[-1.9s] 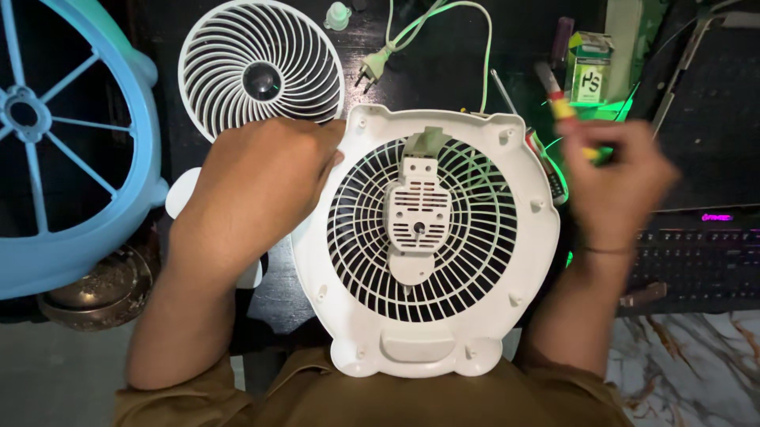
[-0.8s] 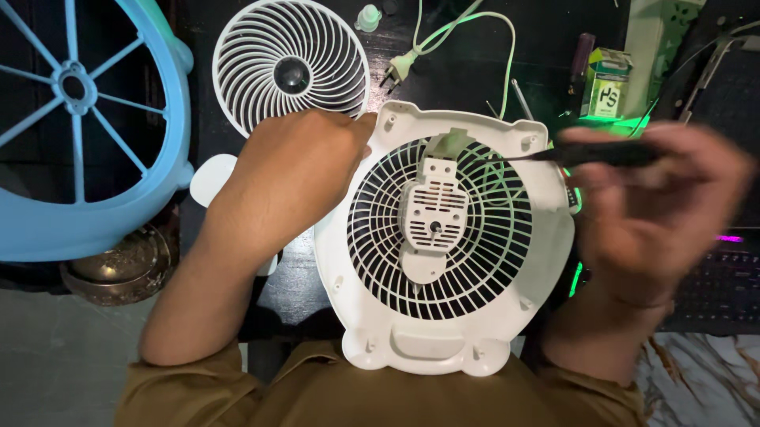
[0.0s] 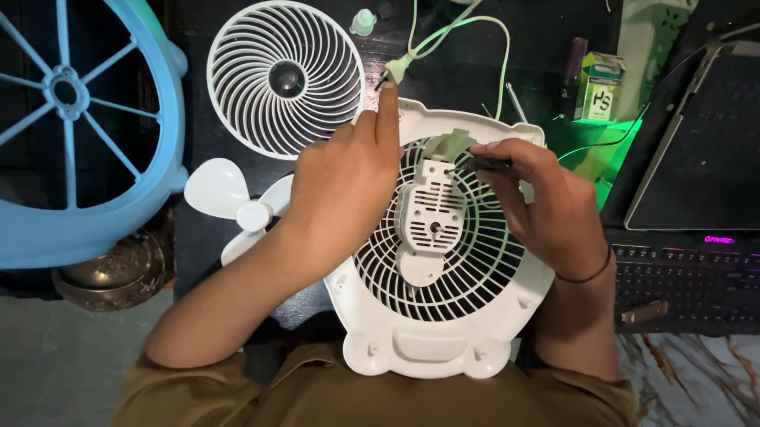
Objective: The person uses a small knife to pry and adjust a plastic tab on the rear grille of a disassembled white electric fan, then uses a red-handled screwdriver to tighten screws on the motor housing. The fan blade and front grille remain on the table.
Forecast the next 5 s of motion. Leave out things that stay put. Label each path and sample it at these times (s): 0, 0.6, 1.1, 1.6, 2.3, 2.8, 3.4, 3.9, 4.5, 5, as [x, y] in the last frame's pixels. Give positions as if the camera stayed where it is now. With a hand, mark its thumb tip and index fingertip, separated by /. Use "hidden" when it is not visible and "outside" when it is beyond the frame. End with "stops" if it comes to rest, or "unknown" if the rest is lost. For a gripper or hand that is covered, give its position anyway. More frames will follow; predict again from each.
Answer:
black-handled thin tool: [481, 164] [475, 166] [477, 167] [481, 167] [480, 168] [483, 161] [492, 159] [476, 163] [468, 173] [466, 163]
left hand: [375, 161]/[382, 85] [378, 157]/[378, 90] [393, 149]/[383, 92] [395, 151]/[384, 94] [396, 152]/[386, 94] [391, 155]/[381, 99] [389, 155]/[380, 100] [391, 155]/[380, 100] [390, 151]/[376, 97] [391, 150]/[377, 92]
right hand: [487, 172]/[500, 145] [470, 178]/[475, 135] [469, 182]/[488, 157] [485, 175]/[485, 134] [484, 186]/[480, 144] [476, 172]/[484, 136] [490, 168]/[516, 134] [470, 177]/[483, 137] [468, 190]/[466, 162] [467, 177]/[471, 136]

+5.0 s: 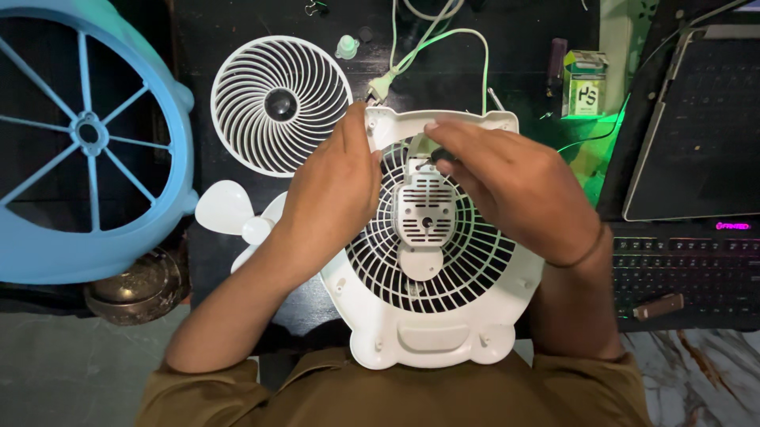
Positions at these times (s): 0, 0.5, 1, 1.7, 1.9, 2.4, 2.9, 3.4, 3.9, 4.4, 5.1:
right hand: [443, 171]/[439, 132] [429, 173]/[436, 137] [430, 181]/[442, 154] [431, 176]/[438, 149] [429, 185]/[414, 141] [425, 176]/[440, 147] [444, 174]/[444, 151] [431, 190]/[427, 159] [426, 166]/[459, 152] [442, 186]/[442, 161] [420, 173]/[457, 158]

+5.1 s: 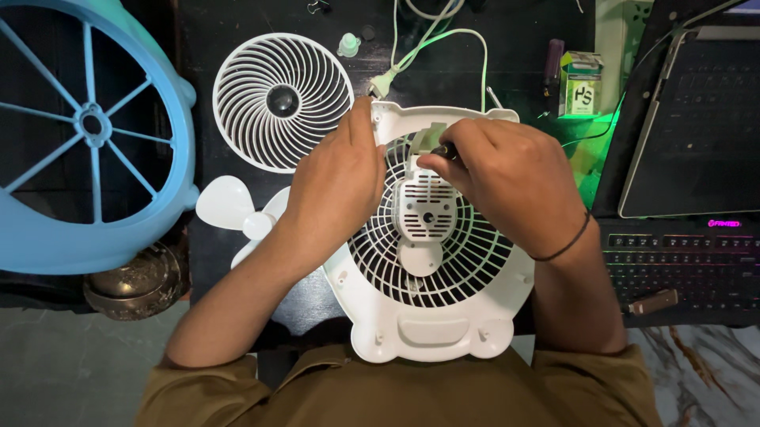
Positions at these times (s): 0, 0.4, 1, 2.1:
black-handled thin tool: [443, 152] [550, 121] [526, 93] [497, 84]
left hand: [383, 151]/[362, 100] [379, 150]/[360, 96] [394, 149]/[351, 75] [262, 217]/[230, 188]
right hand: [422, 169]/[459, 154] [535, 143]/[567, 115] [522, 109]/[543, 101] [479, 122]/[498, 101]

